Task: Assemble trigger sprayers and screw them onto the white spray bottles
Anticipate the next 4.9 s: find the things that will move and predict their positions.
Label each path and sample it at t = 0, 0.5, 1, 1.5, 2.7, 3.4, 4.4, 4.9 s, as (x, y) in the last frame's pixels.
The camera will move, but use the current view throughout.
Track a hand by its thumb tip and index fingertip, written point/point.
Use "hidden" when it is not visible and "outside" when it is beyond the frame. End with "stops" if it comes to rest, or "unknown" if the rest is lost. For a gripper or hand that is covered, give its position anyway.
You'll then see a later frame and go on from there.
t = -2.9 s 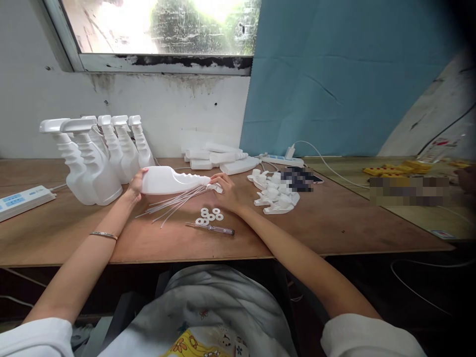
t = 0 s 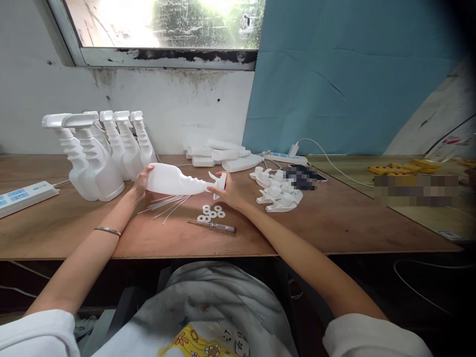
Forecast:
white spray bottle body: (172, 179) (172, 179) (172, 180) (173, 179) (182, 184) (182, 184) (184, 175) (190, 176)
white trigger sprayer with dip tube: (219, 184) (220, 184) (220, 184) (220, 184) (229, 177) (230, 176) (231, 166) (236, 167)
left hand: (154, 166)/(159, 167) (155, 166)/(159, 167) (155, 166)/(160, 167) (155, 165)/(159, 168) (166, 173)/(176, 176) (170, 173)/(176, 177) (176, 185)/(162, 168) (182, 186)/(176, 174)
right hand: (210, 188)/(217, 176) (207, 193)/(216, 176) (208, 189)/(217, 176) (209, 186)/(217, 177) (207, 186)/(213, 166) (211, 183)/(217, 166) (220, 175)/(223, 173) (215, 179)/(215, 173)

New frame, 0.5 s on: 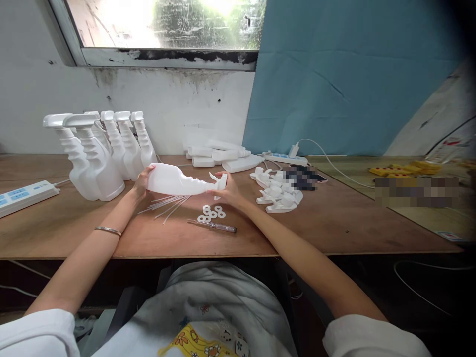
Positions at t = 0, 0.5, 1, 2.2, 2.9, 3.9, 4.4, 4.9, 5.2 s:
white spray bottle body: (173, 179) (172, 180) (173, 179) (183, 184) (182, 184) (184, 175) (190, 176) (195, 178) (195, 179)
white trigger sprayer with dip tube: (220, 184) (220, 184) (221, 184) (230, 177) (230, 177) (231, 166) (237, 168) (244, 173) (244, 172)
left hand: (155, 166)/(159, 167) (155, 166)/(160, 167) (156, 165)/(159, 168) (166, 173)/(176, 176) (170, 173)/(176, 177) (176, 185)/(163, 168) (182, 187)/(176, 174) (185, 187)/(181, 173) (185, 188)/(184, 174)
right hand: (208, 193)/(216, 176) (208, 189)/(217, 177) (209, 187)/(217, 177) (208, 186)/(214, 166) (211, 183)/(217, 167) (220, 175)/(224, 173) (215, 179)/(215, 173) (230, 167)/(227, 165) (226, 168)/(222, 168)

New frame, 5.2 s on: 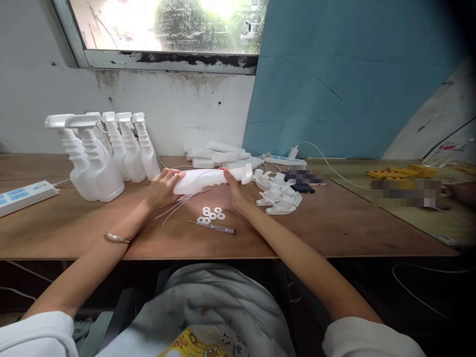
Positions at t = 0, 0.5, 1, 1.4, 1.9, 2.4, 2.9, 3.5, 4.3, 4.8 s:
white spray bottle body: (196, 180) (194, 181) (185, 168) (155, 153) (151, 153) (153, 158) (153, 166) (134, 164) (126, 163) (124, 164)
white trigger sprayer with dip tube: (244, 175) (241, 175) (221, 149) (158, 100) (128, 93) (130, 103) (142, 121) (131, 124) (123, 123) (115, 122)
left hand: (185, 190)/(185, 175) (185, 192)/(186, 175) (175, 180)/(173, 166) (163, 169)/(151, 160) (161, 168)/(149, 158) (161, 168)/(149, 162) (157, 166)/(145, 162) (143, 166)/(125, 159) (134, 166)/(115, 158) (132, 166)/(112, 158)
right hand: (226, 170)/(222, 170) (220, 174)/(221, 165) (206, 187)/(211, 171) (206, 190)/(207, 181) (208, 189)/(209, 182) (208, 189)/(208, 184) stops

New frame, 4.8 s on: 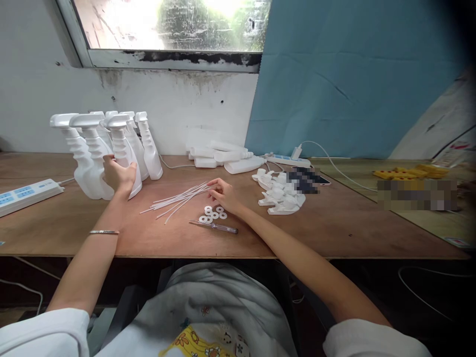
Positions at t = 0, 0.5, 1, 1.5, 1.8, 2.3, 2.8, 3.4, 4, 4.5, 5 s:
white trigger sprayer with dip tube: (118, 121) (113, 121) (108, 121) stops
white trigger sprayer head: hidden hidden hidden hidden hidden hidden hidden (262, 181) (260, 182) (257, 182) (239, 180)
white ring washer: (208, 209) (208, 209) (208, 209) (208, 209) (208, 209) (208, 209) (208, 209) (208, 209) (208, 208) (208, 196) (204, 188)
white ring washer: hidden hidden hidden hidden hidden hidden hidden hidden (209, 211) (211, 202) (207, 205)
left hand: (135, 165)/(115, 157) (134, 166)/(112, 157) (133, 167)/(110, 157) (134, 166)/(111, 157) (135, 167)/(110, 156) (134, 163)/(108, 154) (137, 162)/(114, 144) (201, 206)/(203, 204) (211, 212)/(210, 208) (211, 197)/(206, 197) (208, 190)/(202, 194)
right hand: (210, 191)/(209, 187) (210, 192)/(208, 188) (210, 192)/(207, 189) (210, 193)/(207, 190) (210, 193)/(207, 190) (210, 193)/(207, 191) (219, 188)/(216, 187) (244, 187)/(243, 183) (243, 188)/(239, 182) (244, 189)/(241, 186) (236, 187)/(225, 181)

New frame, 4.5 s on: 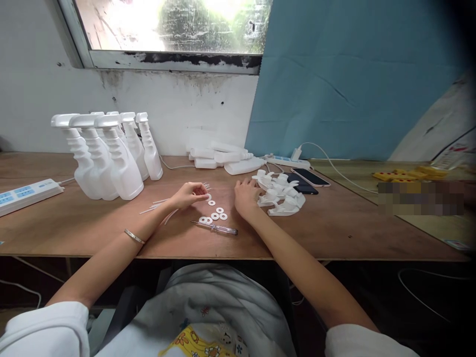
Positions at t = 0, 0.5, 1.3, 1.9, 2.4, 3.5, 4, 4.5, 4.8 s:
white trigger sprayer head: (257, 183) (239, 181) (217, 187) (213, 194) (211, 194) (209, 192) (208, 191) (207, 194) (207, 196)
white ring washer: (208, 196) (205, 189) (206, 193) (206, 195) (204, 194) (205, 190) (205, 187) (207, 188) hidden
left hand: (212, 198)/(206, 198) (208, 191)/(202, 194) (210, 195)/(206, 195) (208, 194)/(207, 193) (207, 196)/(204, 190) (204, 197)/(204, 187) (208, 193)/(203, 188) (210, 207)/(205, 189) (208, 210)/(205, 191)
right hand: (244, 190)/(241, 187) (236, 188)/(226, 182) (225, 196)/(219, 186) (221, 200)/(210, 193) (219, 201)/(209, 195) (216, 196)/(209, 187) (210, 201)/(207, 187) (206, 206)/(209, 189) (205, 208)/(209, 192)

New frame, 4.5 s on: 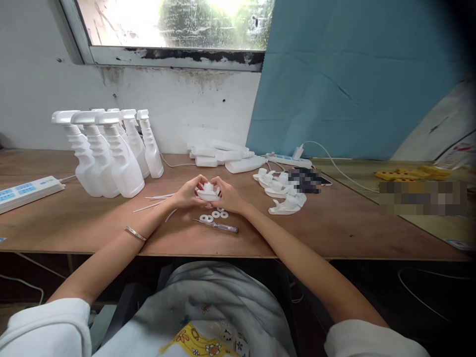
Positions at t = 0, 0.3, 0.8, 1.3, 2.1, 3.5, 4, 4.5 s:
white trigger sprayer head: (208, 192) (208, 194) (208, 195) (208, 195) (206, 193) (211, 186) (220, 180) (220, 182)
white ring washer: (208, 186) hidden hidden hidden hidden (212, 184) (222, 180) (220, 181)
thin white dip tube: hidden hidden hidden hidden hidden hidden (180, 182) (184, 164)
left hand: (211, 205)/(206, 187) (209, 208)/(206, 189) (210, 207)/(205, 191) (211, 203)/(205, 193) (209, 200)/(206, 190) (205, 193)/(204, 184) (190, 189)/(187, 189) (183, 164)/(183, 166)
right hand: (207, 204)/(210, 187) (206, 206)/(210, 190) (206, 206)/(209, 192) (208, 205)/(210, 194) (208, 202)/(208, 186) (215, 190)/(214, 180) (226, 187)/(225, 172) (224, 188)/(223, 173)

